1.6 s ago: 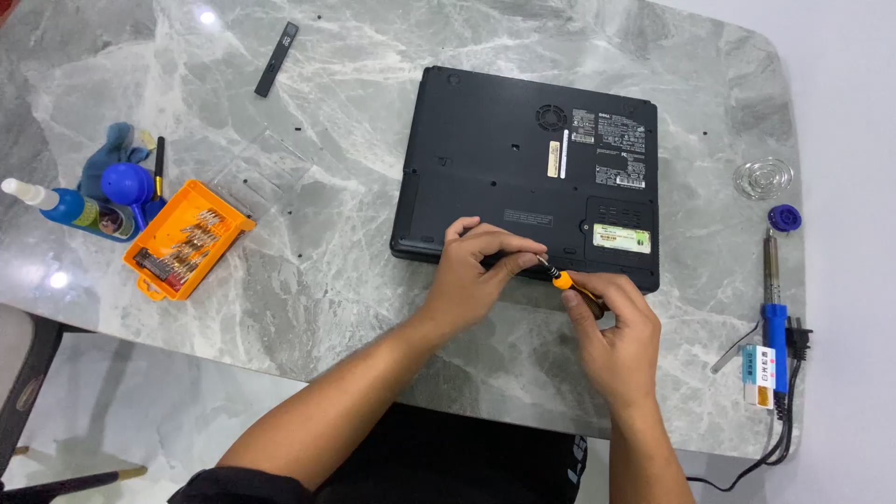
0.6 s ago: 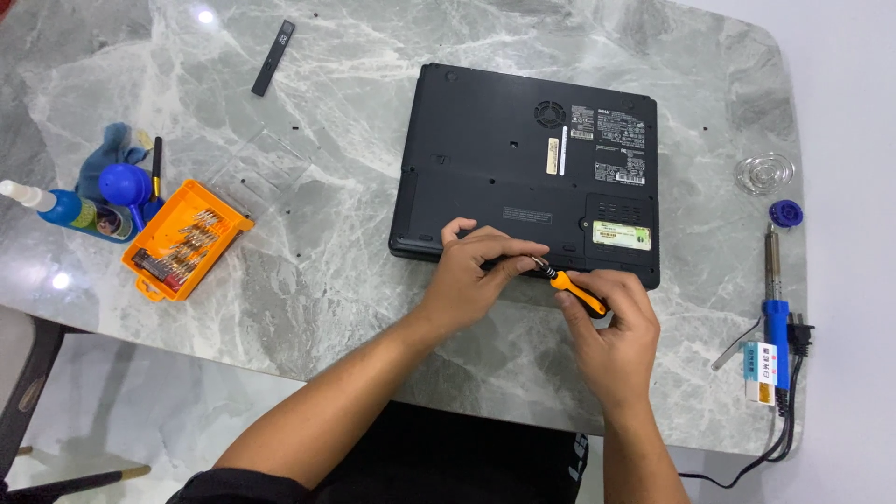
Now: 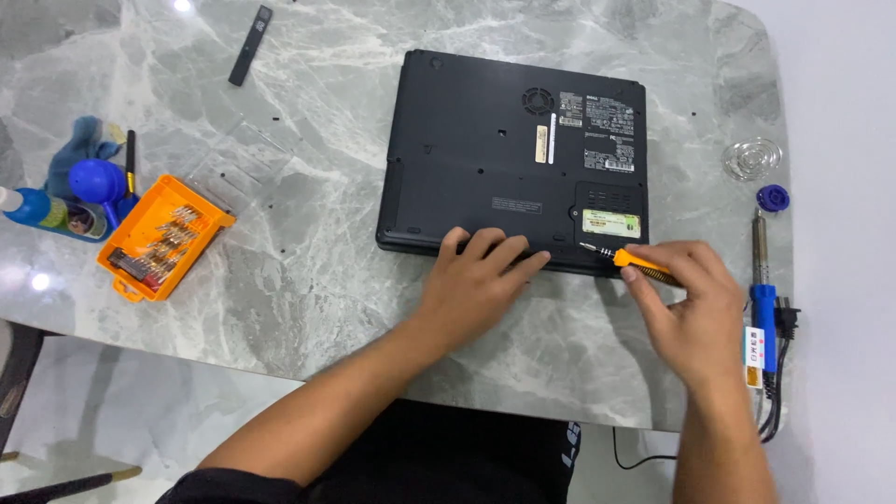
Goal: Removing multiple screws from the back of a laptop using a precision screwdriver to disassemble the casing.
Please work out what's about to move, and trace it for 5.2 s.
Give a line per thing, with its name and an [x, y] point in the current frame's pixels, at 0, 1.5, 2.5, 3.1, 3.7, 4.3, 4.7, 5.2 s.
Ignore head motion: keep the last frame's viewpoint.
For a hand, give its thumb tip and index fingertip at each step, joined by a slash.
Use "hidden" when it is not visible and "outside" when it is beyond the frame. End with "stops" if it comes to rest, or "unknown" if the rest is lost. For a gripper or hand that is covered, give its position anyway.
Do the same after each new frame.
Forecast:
orange and black precision screwdriver: [637, 263] [585, 223] [589, 231] [588, 228] [590, 229] [588, 231] [592, 237] [595, 229]
right hand: [628, 268]/[630, 250] [582, 223]/[566, 182] [591, 226]/[603, 206] [593, 226]/[610, 210] [584, 226]/[607, 211] [600, 227]/[600, 214] [579, 232]/[608, 217] [594, 236]/[622, 201]

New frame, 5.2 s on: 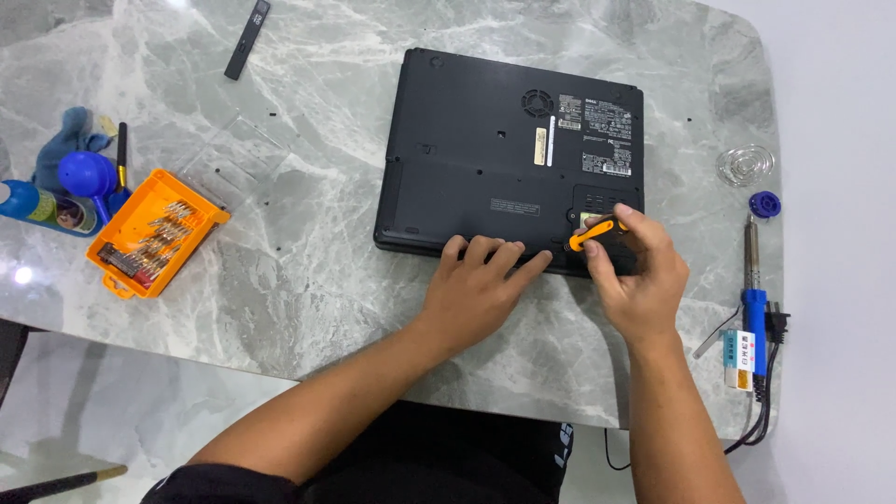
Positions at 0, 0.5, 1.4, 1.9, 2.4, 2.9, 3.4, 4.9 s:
orange and black precision screwdriver: [592, 232] [606, 230] [616, 225] [441, 188] [281, 138] [246, 142] [232, 134] [228, 145]
left hand: [516, 270]/[543, 256] [513, 271]/[535, 256] [523, 265]/[524, 239] [370, 241]/[375, 246] [259, 244]/[253, 251] [250, 257]/[244, 249] [238, 260]/[192, 216] [189, 235]/[195, 212]
right hand: [591, 240]/[620, 205] [606, 232]/[643, 201] [625, 226]/[674, 194] [457, 186]/[475, 149] [281, 132]/[292, 92] [257, 144]/[252, 109] [237, 137]/[239, 104] [239, 143]/[242, 102]

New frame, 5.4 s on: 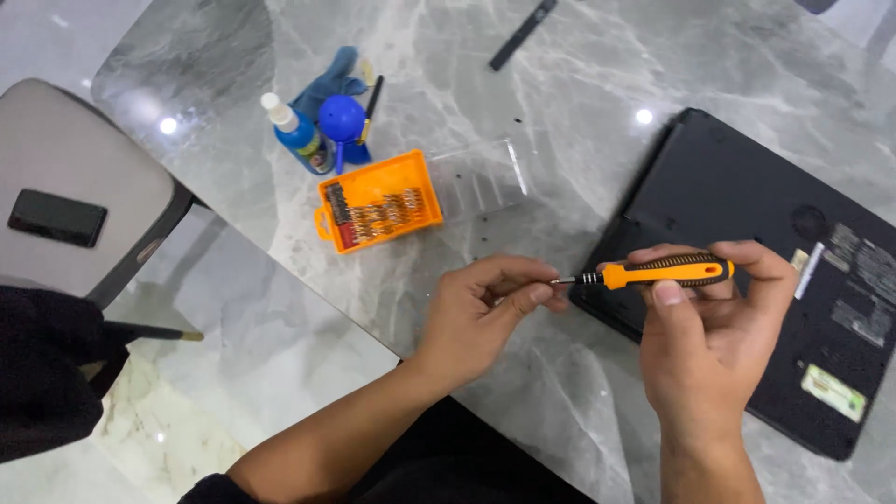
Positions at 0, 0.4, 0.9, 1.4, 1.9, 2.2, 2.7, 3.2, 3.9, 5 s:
orange and black precision screwdriver: [648, 273] [793, 418] outside outside outside [871, 429] outside outside [889, 443] [877, 441]
tiny black screw: [553, 283] [638, 358] [701, 416] [790, 414] hidden hidden hidden hidden hidden hidden
left hand: [549, 290]/[554, 276] [666, 379]/[670, 367] [741, 448]/[744, 429] [743, 478]/[763, 436] [720, 453]/[775, 419] [725, 450]/[776, 420] [726, 448]/[777, 419] [717, 446]/[778, 417] stops
right hand: [665, 283]/[722, 257] [798, 425]/outside outside outside outside [862, 442]/outside outside outside outside [867, 438]/outside

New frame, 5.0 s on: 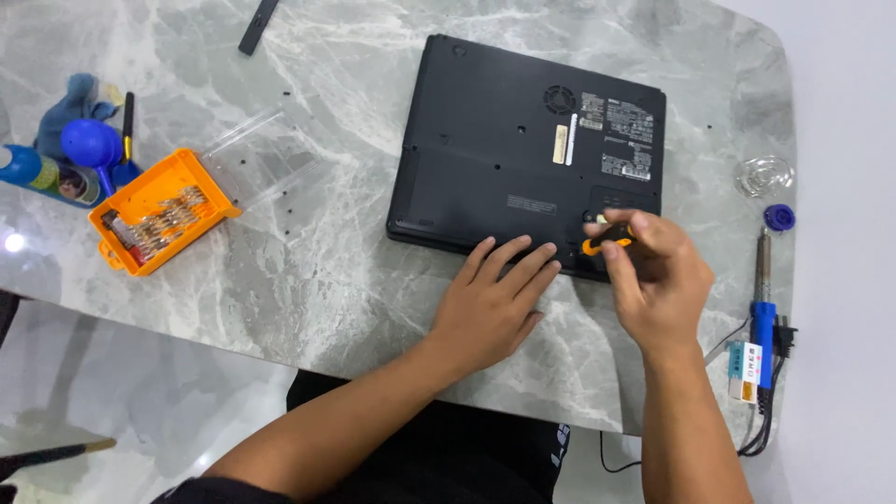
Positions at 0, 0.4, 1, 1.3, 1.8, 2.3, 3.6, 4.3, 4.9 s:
orange and black precision screwdriver: [606, 241] [608, 239] [619, 240] [627, 242] [624, 244] stops
left hand: [535, 312]/[556, 265] [535, 313]/[558, 267] [595, 265]/[609, 240] [604, 256]/[598, 251] [600, 252]/[612, 256] [600, 265]/[613, 250] [600, 269]/[612, 246] [615, 267]/[614, 244] [596, 258]/[616, 247]
right hand: [603, 243]/[627, 218] [612, 245]/[637, 223] [598, 239]/[628, 228] [636, 239]/[654, 236] [633, 242]/[651, 241] [637, 242]/[642, 233] [632, 232]/[655, 233] [625, 227]/[654, 243] [620, 236]/[647, 241]

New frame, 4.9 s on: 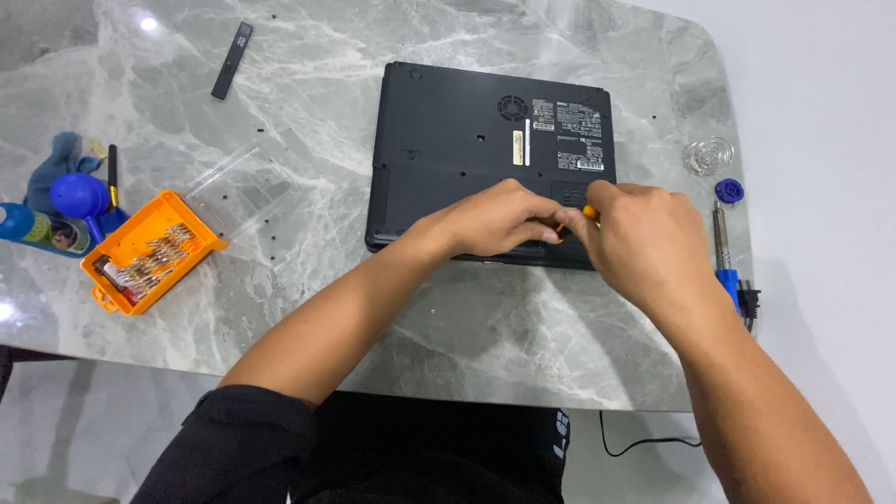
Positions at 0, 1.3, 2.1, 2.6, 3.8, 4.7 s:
orange and black precision screwdriver: [574, 221] [560, 208] [229, 132] [188, 168] [164, 181] [200, 145]
left hand: [557, 240]/[574, 227] [411, 246]/[434, 240] [389, 308]/[384, 268] [311, 301]/[310, 297] [309, 305]/[307, 303] [288, 300]/[296, 292]
right hand: [574, 216]/[599, 218] [559, 198]/[576, 191] [226, 143]/[218, 123] [185, 180]/[174, 170] [158, 197]/[147, 185] [192, 143]/[187, 125]

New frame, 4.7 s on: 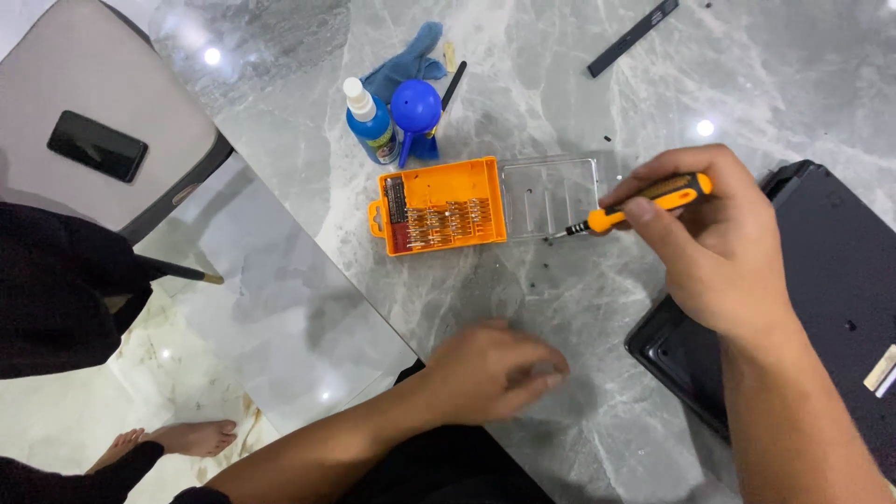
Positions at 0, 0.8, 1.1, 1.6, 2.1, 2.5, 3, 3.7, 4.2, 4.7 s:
orange and black precision screwdriver: [637, 209] [784, 446] outside outside outside outside [875, 484] [862, 482] [871, 486] [864, 469]
tiny black screw: [549, 239] [660, 396] [708, 456] [735, 487] [769, 489] hidden hidden hidden hidden hidden
left hand: [559, 383]/[564, 372] [652, 387]/[658, 383] [696, 439]/[699, 438] [726, 479]/[725, 469] [735, 494]/[742, 447] [693, 461]/[752, 449] [693, 457]/[748, 446] [691, 458]/[749, 446] [711, 457]/[743, 432] [815, 461]/[846, 443]
right hand: [631, 200]/[642, 178] [806, 454]/[826, 431] outside outside outside [884, 493]/outside [861, 473]/outside [847, 467]/[891, 452] outside outside

